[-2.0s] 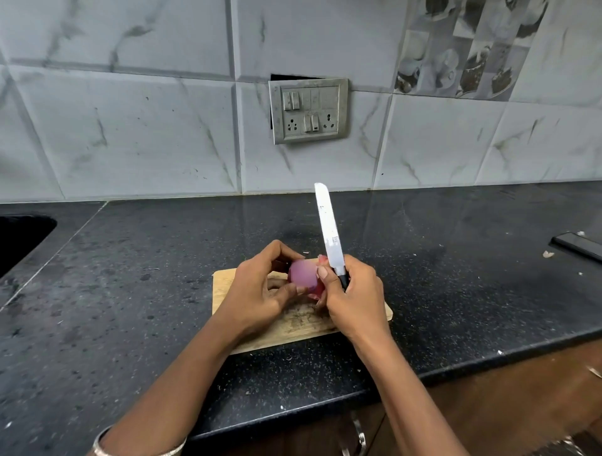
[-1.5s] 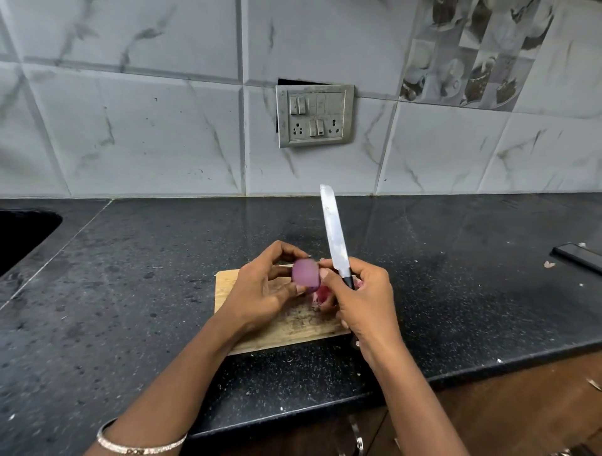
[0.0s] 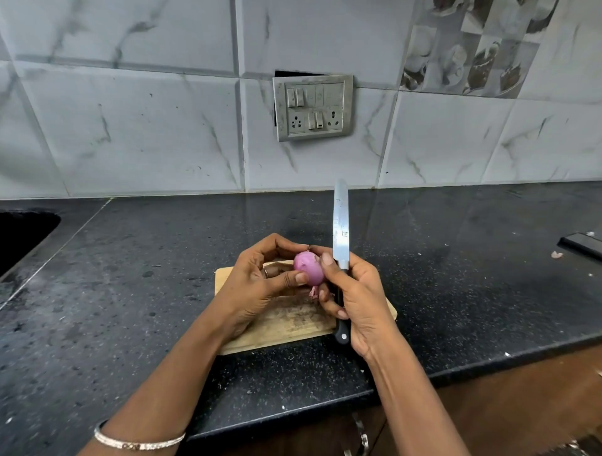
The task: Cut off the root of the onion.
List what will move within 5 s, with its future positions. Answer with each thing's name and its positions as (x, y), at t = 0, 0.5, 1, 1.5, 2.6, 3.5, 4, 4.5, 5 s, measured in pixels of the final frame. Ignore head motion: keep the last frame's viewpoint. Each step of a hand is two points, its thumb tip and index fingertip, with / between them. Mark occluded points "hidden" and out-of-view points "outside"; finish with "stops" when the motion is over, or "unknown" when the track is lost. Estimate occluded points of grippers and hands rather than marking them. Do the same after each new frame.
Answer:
black-handled knife: (341, 257) (347, 257) (351, 259) (351, 258) (350, 260) (358, 263) (328, 297) (318, 290) (316, 284)
peeled purple onion: (309, 268) (313, 277) (317, 277) (317, 275) (310, 266) (299, 284) stops
left hand: (308, 278)/(304, 255) (314, 290)/(308, 250) (315, 292)/(310, 240) (314, 290)/(313, 250) (306, 262)/(298, 272) (311, 285)/(297, 275) (308, 293)/(306, 268) (307, 290)/(303, 271) (309, 291)/(301, 277)
right hand: (320, 258)/(310, 254) (320, 251)/(321, 265) (325, 252)/(324, 266) (328, 252)/(325, 265) (320, 256)/(314, 256) (353, 268)/(335, 264) (325, 302)/(320, 275) (328, 301)/(325, 259) (330, 315)/(328, 266)

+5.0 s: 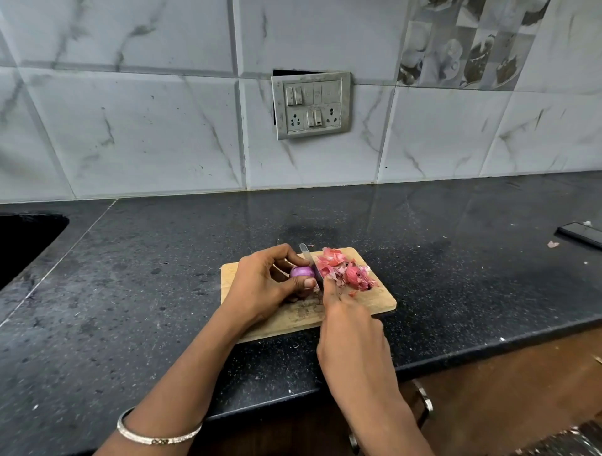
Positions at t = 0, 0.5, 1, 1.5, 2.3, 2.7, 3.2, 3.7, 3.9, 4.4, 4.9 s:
black-handled knife: (318, 275) (313, 270) (319, 281) (324, 291) (324, 302) (345, 295) (338, 257) (347, 251) (346, 248) (389, 263) (380, 267)
peeled purple onion: (302, 278) (304, 278) (304, 278) (304, 278) (290, 260) (294, 254) (298, 259) (303, 262) (303, 260) (296, 262) (296, 267)
left hand: (312, 284)/(304, 270) (316, 286)/(308, 270) (319, 286)/(309, 270) (320, 298)/(309, 268) (295, 282)/(300, 249) (299, 272)/(293, 240) (311, 281)/(299, 244) (308, 274)/(313, 249) (301, 261)/(313, 249) (287, 248)/(313, 260) (289, 240)/(306, 283)
right hand: (332, 305)/(330, 258) (335, 296)/(329, 252) (333, 293)/(326, 255) (337, 313)/(328, 275) (347, 332)/(330, 302) (349, 298)/(336, 301) (306, 256)/(312, 262) (326, 242)/(323, 257) (342, 245)/(327, 242) (382, 263)/(382, 246) (386, 258)/(388, 258)

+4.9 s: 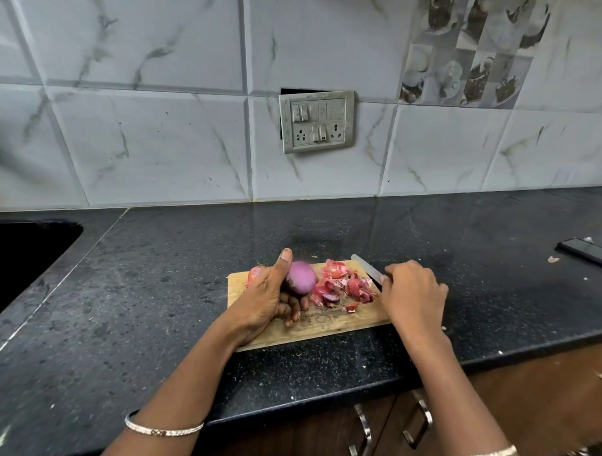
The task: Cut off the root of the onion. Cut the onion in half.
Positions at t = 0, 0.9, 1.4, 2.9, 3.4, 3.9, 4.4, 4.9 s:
black-handled knife: (381, 279) (399, 294) (397, 290) (320, 293) stops
peeled purple onion: (300, 277) (315, 277) (309, 284) (301, 293) stops
left hand: (293, 252)/(309, 294) (323, 298)/(323, 252) (323, 301)/(319, 263) (304, 285)/(301, 279) (305, 287)/(297, 284) stops
right hand: (387, 271)/(389, 271) (331, 259)/(321, 270) (397, 292)/(409, 288) (324, 311)/(325, 270) (327, 312)/(324, 269) (329, 326)/(328, 274) (340, 333)/(333, 276) (337, 325)/(331, 271)

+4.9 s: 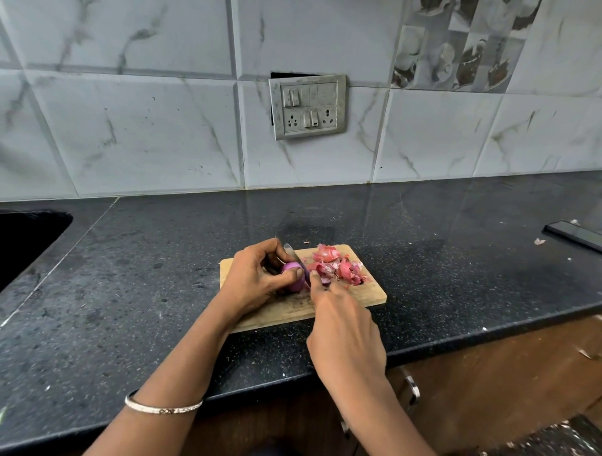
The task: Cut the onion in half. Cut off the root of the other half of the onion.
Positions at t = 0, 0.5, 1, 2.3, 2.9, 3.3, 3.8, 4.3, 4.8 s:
black-handled knife: (305, 275) (303, 270) hidden (348, 282) (387, 261) (393, 273) stops
peeled purple onion: (293, 276) (294, 276) (295, 276) (287, 271) (237, 261) (221, 278) (222, 271) (236, 265) (236, 265)
unpeeled reddish onion: (251, 265) (251, 265) (251, 265) (251, 265) (251, 265) (251, 265) (261, 263) (292, 262) (285, 262)
left hand: (297, 273)/(286, 268) (300, 273)/(288, 268) (304, 275)/(291, 267) (298, 274)/(288, 258) (234, 271)/(237, 248) (234, 290)/(233, 265) (232, 286)/(226, 237) (245, 261)/(240, 226) (294, 273)/(277, 254)
right hand: (327, 306)/(321, 254) (326, 308)/(318, 256) (326, 304)/(315, 261) (350, 285)/(348, 252) (392, 267)/(391, 259) (316, 242)/(314, 232) (264, 270)/(256, 251) (280, 272)/(287, 252) (284, 259)/(284, 262)

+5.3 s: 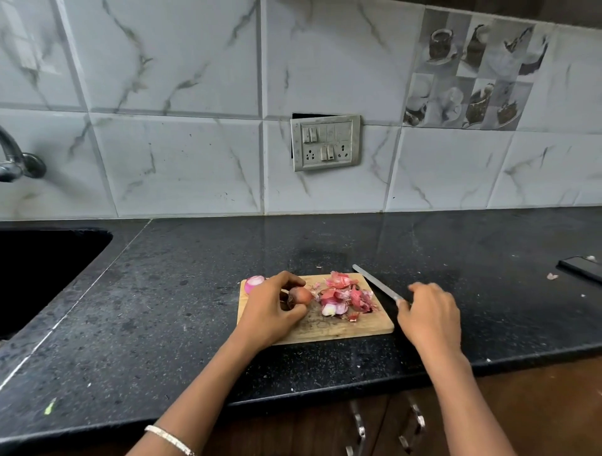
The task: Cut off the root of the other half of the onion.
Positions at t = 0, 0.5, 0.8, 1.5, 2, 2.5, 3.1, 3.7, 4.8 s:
black-handled knife: (396, 297) (396, 286) (337, 309) (329, 321) (321, 312) (318, 312) (319, 319) (322, 314) (318, 310)
left hand: (301, 306)/(305, 286) (311, 308)/(304, 291) (307, 306)/(304, 294) (305, 312)/(304, 296) (302, 314)/(302, 300) (306, 315)/(305, 299) (307, 315)/(301, 298) (299, 315)/(297, 289) (304, 306)/(304, 291)
right hand: (402, 297)/(413, 288) (407, 299)/(408, 294) (345, 315)/(340, 292) (337, 327)/(331, 301) (329, 317)/(323, 297) (328, 323)/(323, 300) (329, 333)/(322, 301) (332, 335)/(327, 299) (321, 322)/(321, 297)

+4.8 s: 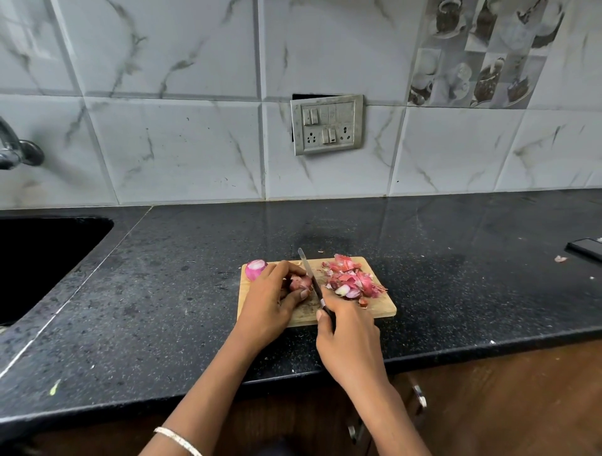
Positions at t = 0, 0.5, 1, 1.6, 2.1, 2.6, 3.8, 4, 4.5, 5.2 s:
black-handled knife: (319, 292) (319, 295) (318, 302) (317, 301) (306, 282) (305, 280) (308, 283) (313, 294) (315, 298) (330, 294)
left hand: (305, 290)/(304, 274) (304, 293)/(302, 277) (304, 299)/(298, 281) (306, 298)/(300, 281) (304, 296)/(300, 281) (306, 293)/(300, 282) (299, 300)/(296, 286) (302, 300)/(299, 286) (305, 298)/(300, 285) (300, 297)/(295, 280)
right hand: (321, 305)/(321, 280) (326, 305)/(326, 275) (322, 311)/(324, 277) (322, 310)/(321, 279) (315, 309)/(313, 266) (315, 304)/(313, 266) (312, 293)/(311, 277) (317, 306)/(312, 285) (319, 319)/(318, 284) (334, 301)/(336, 273)

